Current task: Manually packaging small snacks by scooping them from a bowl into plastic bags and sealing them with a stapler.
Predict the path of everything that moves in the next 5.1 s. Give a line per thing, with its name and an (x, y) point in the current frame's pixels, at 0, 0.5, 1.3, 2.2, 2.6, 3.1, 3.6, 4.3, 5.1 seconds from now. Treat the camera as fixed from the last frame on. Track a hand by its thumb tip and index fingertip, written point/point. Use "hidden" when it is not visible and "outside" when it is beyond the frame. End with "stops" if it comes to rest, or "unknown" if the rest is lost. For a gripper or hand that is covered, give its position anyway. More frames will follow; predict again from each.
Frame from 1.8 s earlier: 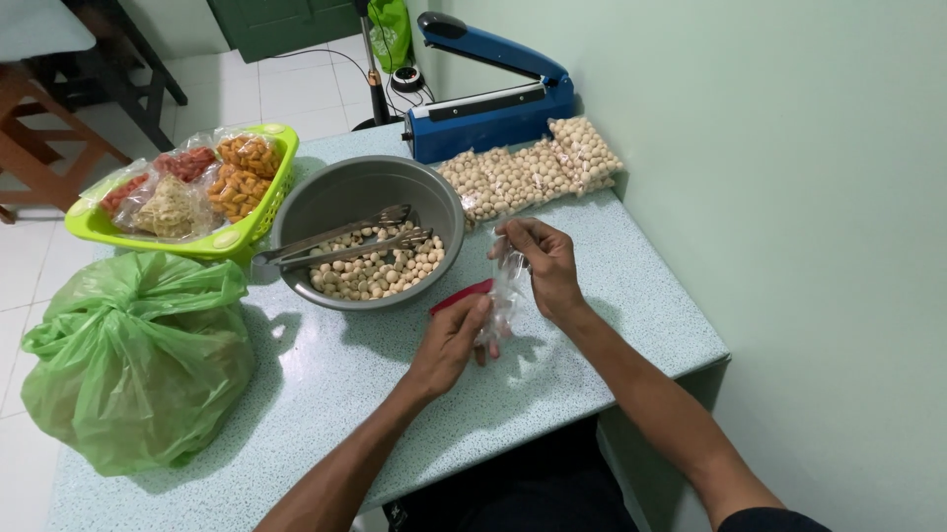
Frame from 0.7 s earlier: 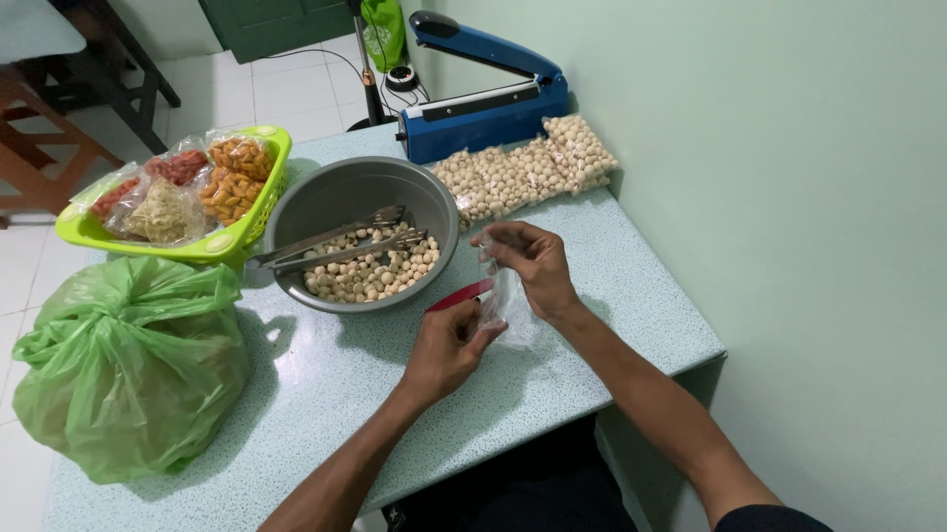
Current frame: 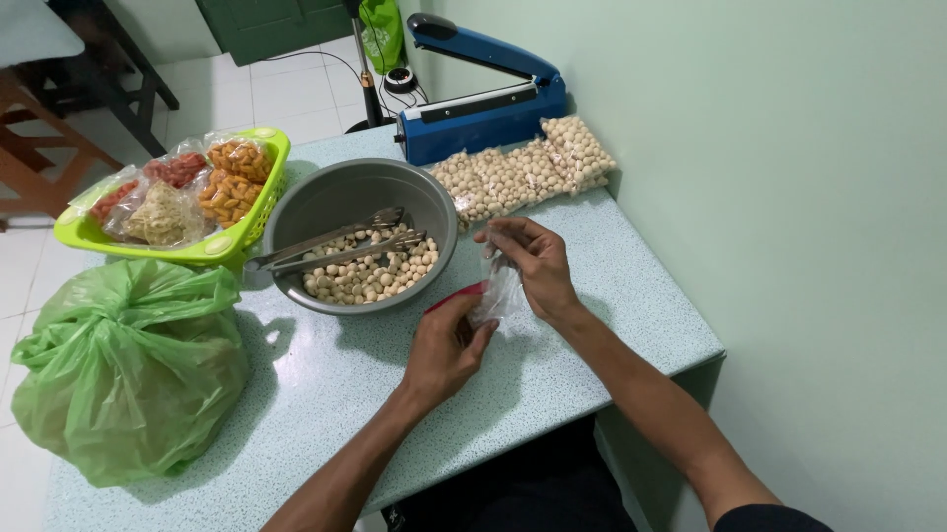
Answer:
small clear plastic bag: (497, 287) (499, 289) (499, 291) (497, 268) (502, 264) (521, 235) (465, 275) stops
left hand: (493, 328)/(486, 316) (494, 331)/(485, 332) (493, 319)/(482, 325) (468, 310)/(470, 289) (483, 313)/(473, 286) (483, 306)/(476, 322) (467, 295)/(478, 289) (462, 294)/(470, 312) (467, 300)/(473, 302)
right hand: (493, 236)/(485, 224) (499, 228)/(496, 226) (512, 221)/(510, 230) (533, 208)/(522, 216) (554, 194)/(530, 196) (565, 200)/(568, 179) (459, 299)/(454, 286) (465, 299)/(461, 283) (478, 295)/(471, 299)

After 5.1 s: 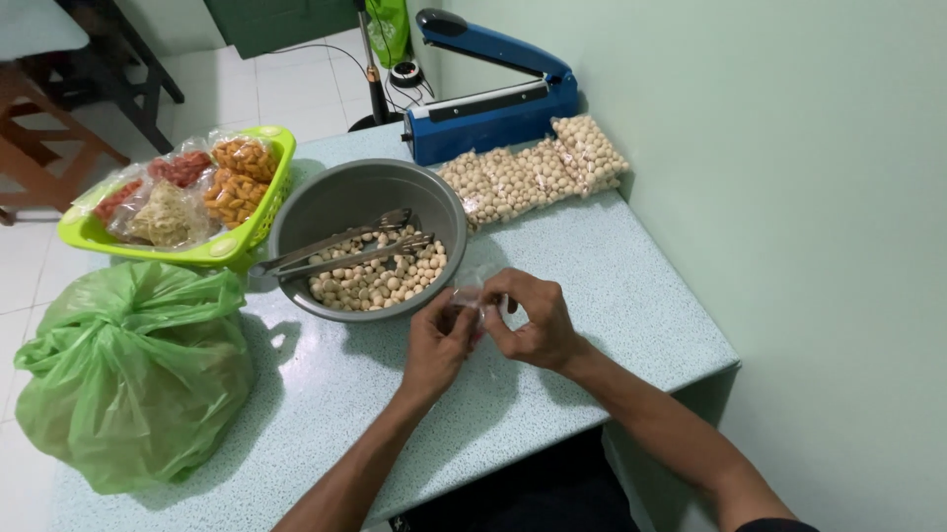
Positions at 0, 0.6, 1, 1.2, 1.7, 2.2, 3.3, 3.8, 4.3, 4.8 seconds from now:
small clear plastic bag: (476, 290) (480, 297) (484, 291) (486, 289) (492, 295) (502, 302) (493, 301) (498, 306) (516, 324) (562, 285)
left hand: (476, 307)/(483, 309) (488, 312)/(478, 306) (484, 311)/(481, 306) (485, 314)/(484, 306) (476, 304)/(476, 311) (484, 308)/(489, 308) (477, 316)/(474, 301) (489, 324)/(488, 321) (485, 302)/(502, 332) (543, 275)/(545, 291)
right hand: (489, 303)/(481, 308) (495, 327)/(496, 322) (485, 333)/(495, 322) (500, 318)/(508, 318) (490, 318)/(498, 303) (502, 312)/(513, 303) (500, 310)/(509, 306) (508, 301)/(503, 310) (531, 300)/(543, 328) (572, 293)/(590, 279)

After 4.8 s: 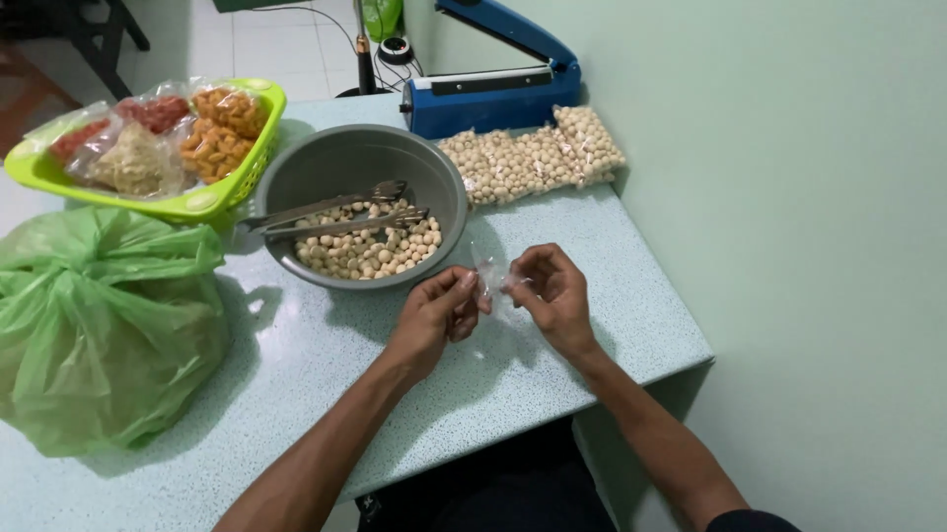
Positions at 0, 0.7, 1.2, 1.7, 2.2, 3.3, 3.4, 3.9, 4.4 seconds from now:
small clear plastic bag: (493, 276) (473, 284) (441, 310) (433, 307) (446, 302) (470, 310) (468, 296) (469, 298) (475, 304)
left hand: (471, 272)/(478, 286) (473, 308)/(457, 290) (444, 322)/(434, 305) (425, 323)/(436, 304) (443, 326)/(437, 293) (450, 312)/(461, 317) (452, 311)/(445, 295) (463, 322)/(467, 320) (465, 329)/(479, 326)
right hand: (505, 282)/(519, 265) (481, 298)/(496, 305) (458, 313)/(455, 321) (453, 312)/(440, 320) (461, 297)/(455, 298) (445, 334)/(452, 295) (450, 314)/(455, 276) (455, 316)/(453, 278) (451, 326)/(456, 287)

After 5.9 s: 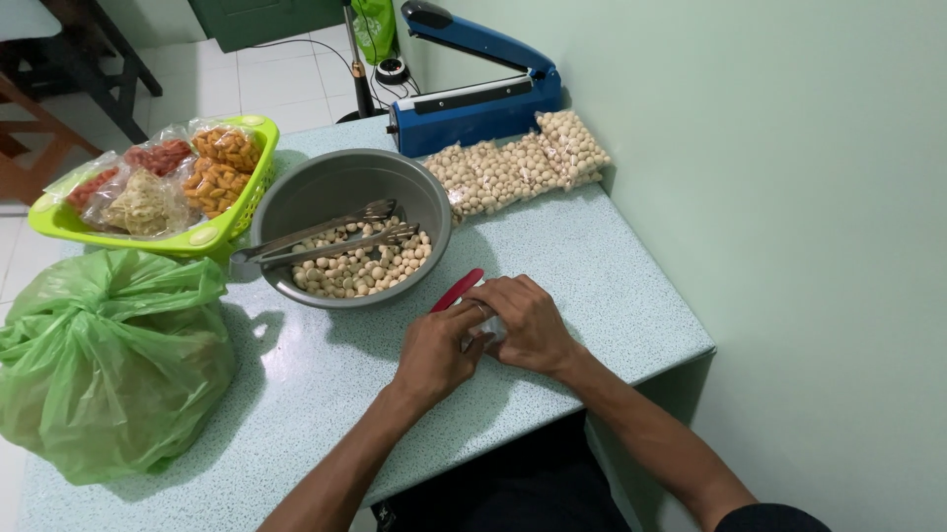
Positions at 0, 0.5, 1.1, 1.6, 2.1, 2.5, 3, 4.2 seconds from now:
small clear plastic bag: (488, 327) (490, 328) (489, 329) (489, 325) (491, 324) (496, 311) (496, 309) (485, 260)
metal tongs: (329, 236) (329, 236) (329, 236) (329, 236) (329, 236) (329, 236) (329, 236) (289, 222)
left hand: (482, 340)/(488, 333) (488, 338)/(493, 330) (481, 338)/(492, 322) (486, 336)/(497, 326) (487, 332)/(499, 322) (487, 326)/(498, 316) (471, 283)/(474, 255) (330, 229)/(312, 233)
right hand: (473, 332)/(466, 296) (483, 332)/(466, 296) (486, 330)/(465, 297) (486, 329)/(467, 296) (487, 328)/(468, 295) (492, 320)/(478, 286) (487, 307)/(483, 285) (454, 283)/(454, 238)

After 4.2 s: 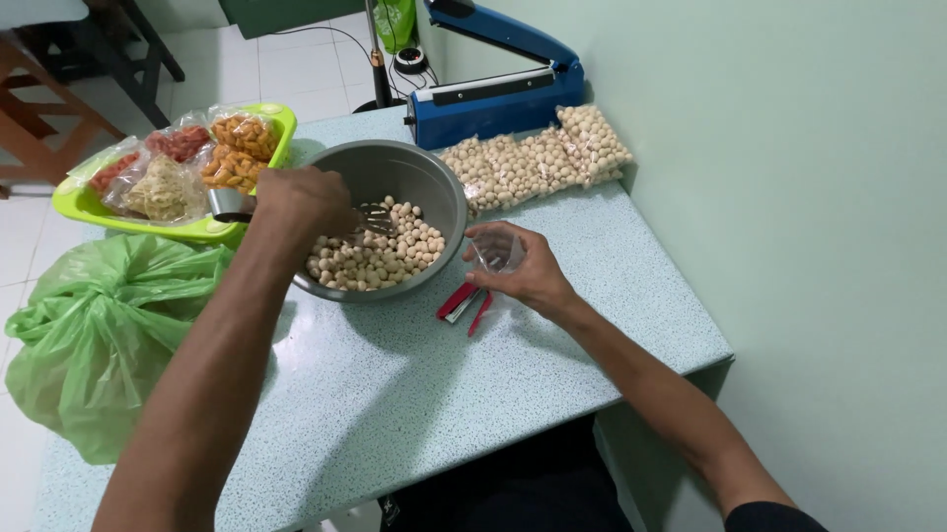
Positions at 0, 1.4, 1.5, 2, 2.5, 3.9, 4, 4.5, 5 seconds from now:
small clear plastic bag: (499, 257) (496, 271) (494, 270) (498, 271) (496, 263) (494, 281) stops
metal tongs: (303, 211) (318, 221) (317, 215) (363, 224) (265, 310) (317, 237) (291, 206) (297, 216) (332, 217)
left hand: (344, 220)/(326, 223) (384, 213)/(367, 229) (389, 214)/(367, 228) (441, 239)/(408, 233) (397, 322)/(332, 320) (443, 231)/(381, 267) (367, 220)/(343, 233) (361, 246)/(329, 246) (395, 235)/(377, 239)
right hand: (466, 279)/(468, 233) (468, 289)/(470, 261) (468, 291)/(470, 263) (467, 284)/(468, 261) (469, 283)/(471, 258) (463, 297)/(460, 261) stops

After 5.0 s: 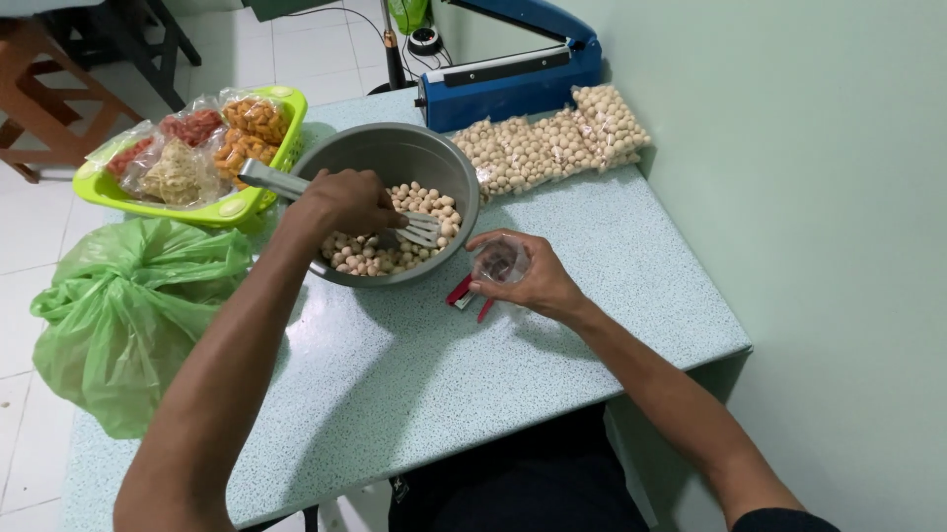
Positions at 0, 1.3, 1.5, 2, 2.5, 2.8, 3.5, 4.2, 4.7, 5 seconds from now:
metal tongs: (343, 204) (330, 204) (328, 202) (340, 198) (391, 195) (407, 186) (312, 157) (345, 198) (345, 198) (337, 197)
left hand: (406, 222)/(388, 227) (391, 210)/(388, 217) (389, 210)/(388, 216) (404, 202)/(402, 209) (456, 217)/(443, 218) (472, 222)/(451, 217) (378, 189)/(361, 196) (412, 206)/(385, 216) (414, 197)/(397, 206) (400, 192)/(391, 204)
right hand: (472, 289)/(468, 248) (469, 292)/(471, 259) (470, 287)/(471, 256) (469, 289)/(471, 257) (474, 286)/(473, 254) (478, 283)/(479, 255) (476, 280)/(477, 223) (477, 278)/(477, 217) (475, 278)/(471, 232) (474, 281)/(471, 239)

